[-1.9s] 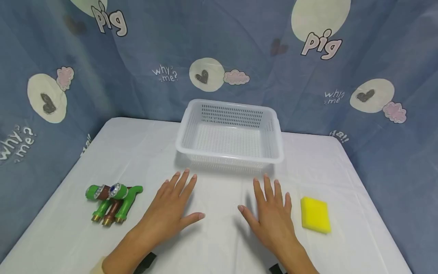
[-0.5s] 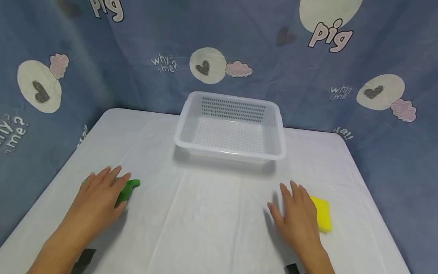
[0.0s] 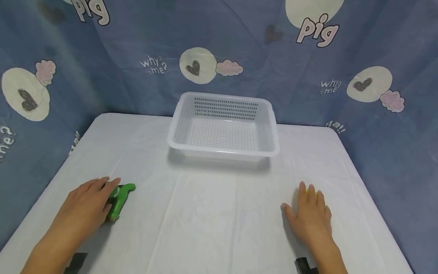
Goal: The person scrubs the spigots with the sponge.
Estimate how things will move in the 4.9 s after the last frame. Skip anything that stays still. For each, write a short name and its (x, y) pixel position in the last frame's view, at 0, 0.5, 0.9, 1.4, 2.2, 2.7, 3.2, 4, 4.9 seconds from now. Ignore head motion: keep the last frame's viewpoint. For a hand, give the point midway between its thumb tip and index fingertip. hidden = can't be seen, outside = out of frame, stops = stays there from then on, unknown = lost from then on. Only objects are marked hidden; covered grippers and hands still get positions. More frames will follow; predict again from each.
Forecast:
green spigot: (120, 196) (124, 195) (170, 180) (206, 177) (211, 188) (211, 191) (204, 179) (209, 176) (210, 175)
yellow sponge: (309, 195) (303, 201) (277, 183) (229, 180) (233, 173) (223, 169) (215, 168) (224, 154) (224, 157)
left hand: (110, 195) (115, 190) (157, 178) (194, 179) (197, 186) (199, 190) (202, 187) (201, 185) (202, 183)
right hand: (286, 194) (293, 195) (268, 176) (217, 193) (229, 183) (221, 186) (216, 190) (221, 186) (221, 190)

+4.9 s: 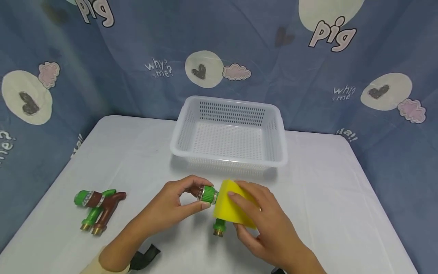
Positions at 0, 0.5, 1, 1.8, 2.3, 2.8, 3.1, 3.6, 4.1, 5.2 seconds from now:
green spigot: (214, 198) (221, 203) (209, 195) (213, 195) (221, 198) (219, 180) (213, 178) (221, 181) (219, 181) (225, 184)
yellow sponge: (235, 204) (248, 191) (228, 208) (235, 204) (252, 189) (242, 189) (230, 188) (254, 176) (240, 187) (253, 185)
left hand: (205, 195) (205, 197) (206, 194) (205, 193) (205, 192) (203, 179) stops
right hand: (226, 206) (238, 193) (219, 210) (223, 205) (242, 189) (231, 190) (219, 192) (242, 177) (231, 189) (244, 188)

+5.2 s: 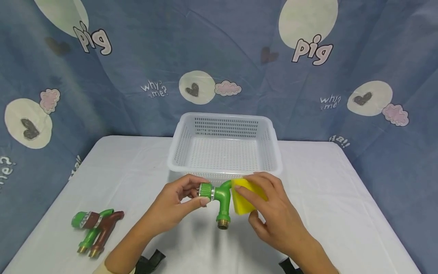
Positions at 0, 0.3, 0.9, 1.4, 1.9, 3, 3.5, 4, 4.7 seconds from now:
green spigot: (221, 196) (220, 194) (218, 191) (220, 192) (220, 190) (208, 188) (213, 193) (211, 187) (210, 188)
yellow sponge: (248, 196) (245, 197) (254, 185) (246, 191) (249, 190) (237, 200) (241, 197) (233, 203) (222, 215)
left hand: (202, 192) (202, 189) (200, 186) (202, 187) (201, 185) (199, 186) (197, 191) (195, 187) (191, 186)
right hand: (240, 198) (238, 198) (246, 189) (237, 194) (241, 194) (231, 203) (233, 198) (226, 207) (215, 218)

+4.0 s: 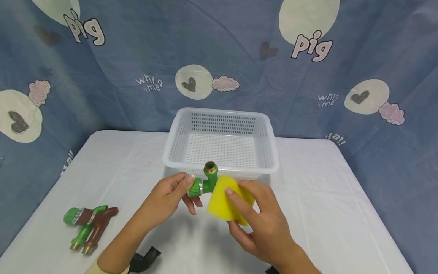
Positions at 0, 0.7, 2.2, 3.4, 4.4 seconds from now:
green spigot: (207, 184) (206, 185) (209, 189) stops
yellow sponge: (230, 200) (218, 212) (229, 206) (244, 193) (247, 192)
right hand: (222, 204) (211, 215) (222, 207) (236, 196) (238, 195)

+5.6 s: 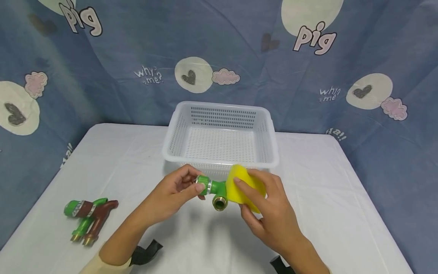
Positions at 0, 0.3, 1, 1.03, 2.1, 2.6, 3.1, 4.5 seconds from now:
green spigot: (218, 190) (219, 191) (213, 190) (213, 190) (222, 191) (221, 200) (223, 188) (219, 179)
yellow sponge: (245, 187) (244, 189) (232, 198) (233, 198) (251, 189) (246, 194) (252, 193) (241, 209)
left hand: (198, 183) (200, 183) (205, 189) (204, 189) (206, 191) (210, 199) (204, 186) (197, 176)
right hand: (233, 192) (234, 194) (223, 202) (224, 201) (240, 192) (237, 198) (246, 192) (231, 205)

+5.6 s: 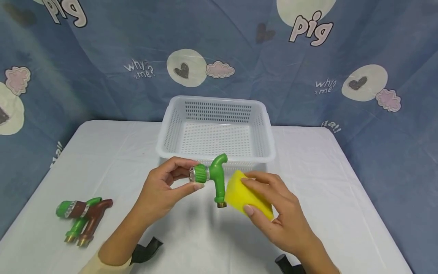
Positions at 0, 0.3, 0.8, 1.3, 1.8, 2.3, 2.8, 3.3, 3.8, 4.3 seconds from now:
green spigot: (215, 175) (212, 174) (213, 171) (214, 172) (217, 173) (216, 171) (220, 180) (221, 180) (222, 185) (217, 182)
yellow sponge: (248, 196) (229, 195) (229, 200) (219, 215) (241, 190) (245, 202) (244, 195) (247, 209) (248, 189) (246, 212)
left hand: (194, 176) (197, 178) (197, 176) (197, 175) (200, 179) (194, 175) (196, 180) (198, 180) (207, 185) (202, 183)
right hand: (235, 194) (218, 200) (216, 203) (207, 220) (230, 191) (233, 198) (234, 190) (237, 200) (242, 182) (239, 202)

